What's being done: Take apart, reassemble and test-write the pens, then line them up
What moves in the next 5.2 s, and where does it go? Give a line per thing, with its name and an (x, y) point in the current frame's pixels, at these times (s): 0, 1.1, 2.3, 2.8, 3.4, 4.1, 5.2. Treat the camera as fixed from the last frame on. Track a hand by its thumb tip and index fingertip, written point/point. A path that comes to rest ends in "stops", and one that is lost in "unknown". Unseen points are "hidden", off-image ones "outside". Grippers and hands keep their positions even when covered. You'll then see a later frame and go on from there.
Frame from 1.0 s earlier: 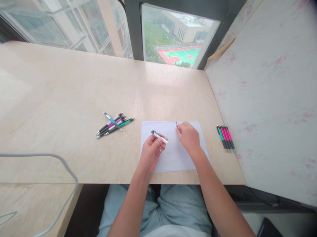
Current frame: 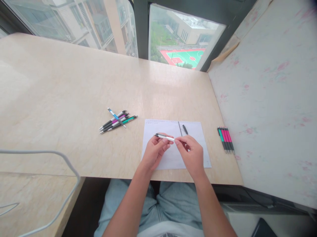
white pen barrel: (165, 137) (154, 133) (158, 134) (162, 136) (162, 137) (158, 135) (159, 135)
thin ink refill: (180, 129) (177, 132) (182, 142) (180, 141) (178, 142) (174, 138) (174, 138)
left hand: (168, 139)/(167, 136) (155, 134)/(155, 130) (161, 137)/(159, 133) (166, 140)/(166, 136) (166, 139)/(165, 136) (162, 136)/(161, 134) (162, 136)/(161, 134)
right hand: (177, 141)/(174, 143) (185, 137)/(183, 139) (194, 148)/(192, 146) (189, 145)/(187, 144) (185, 145)/(184, 145) (184, 131)/(180, 127) (186, 133)/(186, 133)

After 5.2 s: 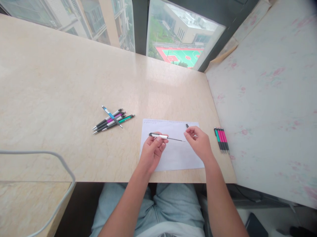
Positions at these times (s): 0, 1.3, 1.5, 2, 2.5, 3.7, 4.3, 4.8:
white pen barrel: (158, 136) (161, 135) (161, 136) (163, 137) (162, 137) (164, 137) (167, 139) (167, 139)
black pen grip with tip: (188, 127) (192, 129) (192, 129) (192, 129) (192, 129) (195, 146) (184, 143) (184, 142)
left hand: (163, 137)/(161, 135) (165, 138)/(163, 135) (165, 138)/(163, 135) (167, 140)/(165, 136) (166, 139)/(164, 136) (168, 139)/(165, 136) (172, 141)/(170, 138) (172, 141)/(170, 138)
right hand: (186, 134)/(186, 134) (189, 145)/(190, 144) (189, 145)/(189, 144) (184, 145)/(185, 144) (192, 134)/(193, 130) (200, 150)/(199, 147) (189, 146)/(187, 143) (189, 143)/(187, 142)

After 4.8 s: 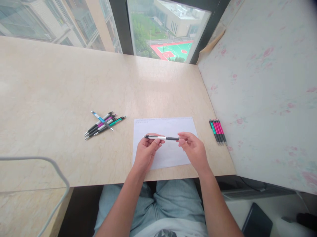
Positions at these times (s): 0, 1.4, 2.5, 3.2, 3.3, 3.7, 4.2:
right hand: (179, 139)/(178, 138) (180, 141)/(178, 138) (178, 141)/(177, 137) (181, 139)/(180, 146) (181, 139)/(179, 144) (180, 139)/(180, 147) (178, 141)/(177, 147)

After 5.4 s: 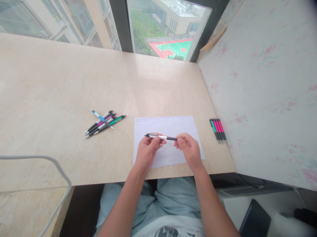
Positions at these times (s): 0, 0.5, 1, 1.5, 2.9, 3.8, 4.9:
white pen barrel: (156, 136) (156, 138) (162, 138) (197, 130) (205, 138) (205, 140) (174, 121)
black pen grip with tip: (172, 139) (172, 142) (165, 158) (185, 141) (186, 144) (186, 145) (157, 121)
left hand: (160, 137)/(161, 136) (159, 138)/(161, 137) (164, 141)/(164, 145) (147, 136)/(160, 138) (138, 138)/(144, 141) (138, 139)/(144, 141) (153, 144)/(153, 134)
right hand: (178, 138)/(177, 146) (177, 140)/(179, 153) (170, 141)/(165, 138) (204, 127)/(197, 131) (218, 132)/(209, 145) (220, 132)/(210, 145) (156, 115)/(158, 122)

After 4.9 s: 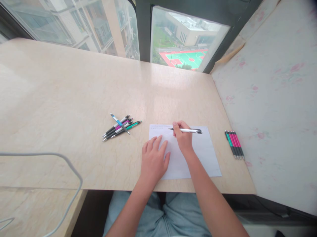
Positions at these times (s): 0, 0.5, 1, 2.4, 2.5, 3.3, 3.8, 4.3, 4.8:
white pen barrel: (192, 131) (182, 127) (179, 127) (180, 127) (180, 127) (190, 127) (195, 122) (212, 136) (207, 136)
black pen grip with tip: (174, 130) (169, 126) (169, 127) (168, 127) (168, 127) (172, 125) (184, 134) (204, 150) (207, 152)
right hand: (174, 123)/(174, 130) (169, 121)/(171, 130) (166, 122)/(169, 131) (168, 122)/(170, 131) (168, 122)/(170, 131) (177, 120)/(174, 128) (190, 119)/(188, 118) (206, 134)/(213, 127) (200, 138)/(206, 126)

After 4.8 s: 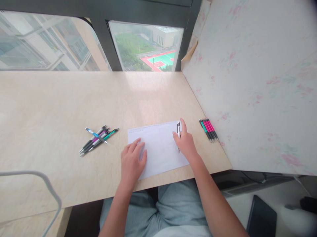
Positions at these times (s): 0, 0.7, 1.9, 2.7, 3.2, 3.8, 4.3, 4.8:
white pen barrel: (178, 130) (172, 133) (201, 126) stops
black pen grip with tip: (178, 144) (177, 143) (205, 135) (206, 135) (206, 136) (205, 138) stops
left hand: (144, 151)/(145, 144) (143, 151)/(145, 144) (144, 150)/(144, 143) (144, 149)/(144, 144) (144, 150)/(145, 144) (144, 151)/(145, 144) (120, 148)/(121, 147) (107, 141)/(101, 143)
right hand: (175, 133)/(179, 120) (179, 142)/(178, 142) (207, 136)/(206, 138) (206, 136)/(207, 138) (206, 137)/(207, 137) (167, 150)/(163, 150) (169, 152)/(166, 151) (169, 152)/(166, 151)

